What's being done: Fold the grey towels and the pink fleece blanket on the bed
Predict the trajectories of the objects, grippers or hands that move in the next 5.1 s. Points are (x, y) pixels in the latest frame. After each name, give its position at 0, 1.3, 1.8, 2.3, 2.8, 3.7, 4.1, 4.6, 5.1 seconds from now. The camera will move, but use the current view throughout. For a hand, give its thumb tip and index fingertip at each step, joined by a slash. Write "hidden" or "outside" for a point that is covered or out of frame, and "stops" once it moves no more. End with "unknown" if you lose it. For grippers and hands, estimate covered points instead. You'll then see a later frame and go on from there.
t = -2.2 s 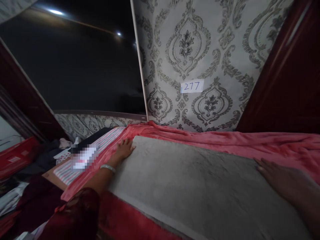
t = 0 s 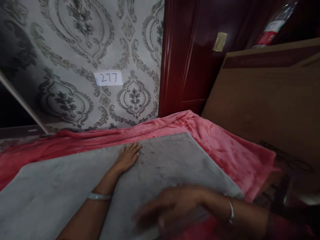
left hand: (138, 153)/(141, 146) outside/(128, 216) (90, 235)/(99, 204) outside/(61, 233) outside outside outside outside (75, 209)/(83, 187)
right hand: (157, 221)/(134, 202) (164, 156)/(162, 147) outside/(126, 220) outside (93, 201)/(92, 181) outside outside/(87, 225) outside (151, 220)/(143, 201)

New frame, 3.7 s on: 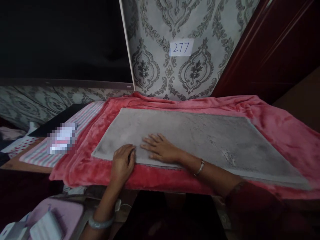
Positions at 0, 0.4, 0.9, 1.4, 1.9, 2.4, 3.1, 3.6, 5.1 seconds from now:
left hand: (133, 152)/(136, 148) (134, 152)/(136, 147) (135, 151)/(136, 148) (151, 134)/(152, 126) (166, 170)/(176, 154) (210, 144)/(211, 133) (236, 170)/(251, 162) (243, 139)/(240, 129) (263, 167)/(270, 163)
right hand: (148, 158)/(141, 147) (176, 152)/(167, 139) (192, 174)/(180, 160) (197, 159)/(192, 147) (213, 154)/(201, 150) (269, 153)/(259, 147) (266, 157)/(258, 149) (282, 158)/(279, 150) outside/(293, 151)

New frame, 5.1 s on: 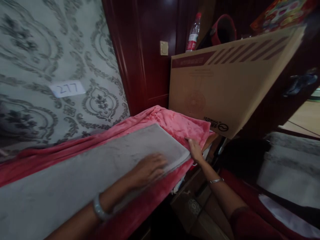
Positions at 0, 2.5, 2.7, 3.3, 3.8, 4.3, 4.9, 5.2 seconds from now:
grey towel: (98, 177) (93, 199) (100, 190) (119, 177) (118, 176) (121, 173) (123, 170) (124, 170)
left hand: (161, 172)/(167, 163) outside (66, 186)/(62, 189) (112, 212)/(112, 202) (102, 208)/(105, 209) (115, 203)/(121, 199) (121, 203)/(125, 202) (123, 202)/(128, 202)
right hand: (189, 140)/(183, 139) (167, 153)/(166, 147) (166, 153)/(166, 146) (166, 150)/(164, 145) (113, 164)/(113, 160) (118, 159)/(111, 151) (118, 155)/(113, 149) (120, 155)/(115, 148)

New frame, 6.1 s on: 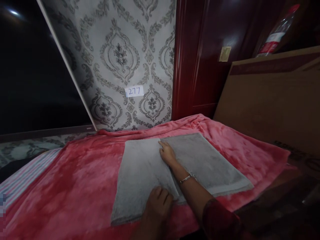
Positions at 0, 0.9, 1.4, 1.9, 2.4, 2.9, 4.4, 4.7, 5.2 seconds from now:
left hand: (169, 198)/(172, 200) (174, 200)/(176, 202) (128, 175)/(127, 169) (125, 176)/(121, 170) (126, 177)/(121, 171) (126, 179)/(122, 171) (124, 198)/(119, 180) (127, 173)/(125, 161) (136, 171)/(135, 160)
right hand: (161, 150)/(157, 142) (163, 149)/(158, 141) (165, 149)/(160, 144) (166, 162)/(167, 164) (167, 165)/(170, 169) (167, 173)/(172, 178) (177, 183)/(176, 181) (150, 165)/(148, 152) (154, 155)/(156, 146)

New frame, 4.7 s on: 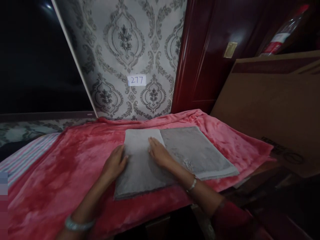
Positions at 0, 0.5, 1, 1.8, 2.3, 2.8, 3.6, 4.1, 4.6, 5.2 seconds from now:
grey towel: (169, 156) (167, 154) (167, 154) (167, 154) (166, 152) (164, 156) (151, 160) (150, 156) stops
left hand: (128, 157)/(126, 147) (135, 156)/(134, 147) (135, 156)/(135, 148) (136, 155)/(135, 146) (136, 154)/(135, 146) (131, 145)/(134, 141) (137, 142)/(135, 138) (137, 131)/(140, 123) (136, 139)/(138, 131) (135, 138)/(136, 130)
right hand: (150, 151)/(148, 140) (153, 143)/(155, 136) (149, 137)/(152, 131) (172, 163)/(168, 152) (223, 156)/(221, 150) (212, 143)/(208, 144) (156, 187)/(149, 178) (143, 177)/(134, 170) (138, 182)/(131, 180) (138, 188)/(129, 184)

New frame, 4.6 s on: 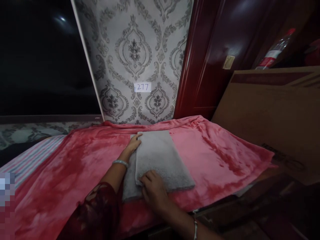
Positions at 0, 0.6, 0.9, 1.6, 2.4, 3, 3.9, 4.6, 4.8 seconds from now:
left hand: (140, 142)/(142, 134) (140, 141)/(140, 134) (139, 142)/(139, 134) (138, 142)/(139, 132) (137, 141)/(137, 132) (145, 156)/(147, 147) (150, 187)/(151, 165) (148, 190)/(150, 167) (148, 188)/(149, 166)
right hand: (145, 185)/(138, 182) (145, 191)/(136, 186) (144, 191)/(135, 188) (138, 190)/(131, 188) (136, 191)/(131, 192) (144, 185)/(139, 185) (157, 143)/(156, 137) (139, 140)/(138, 136) (140, 138)/(139, 133)

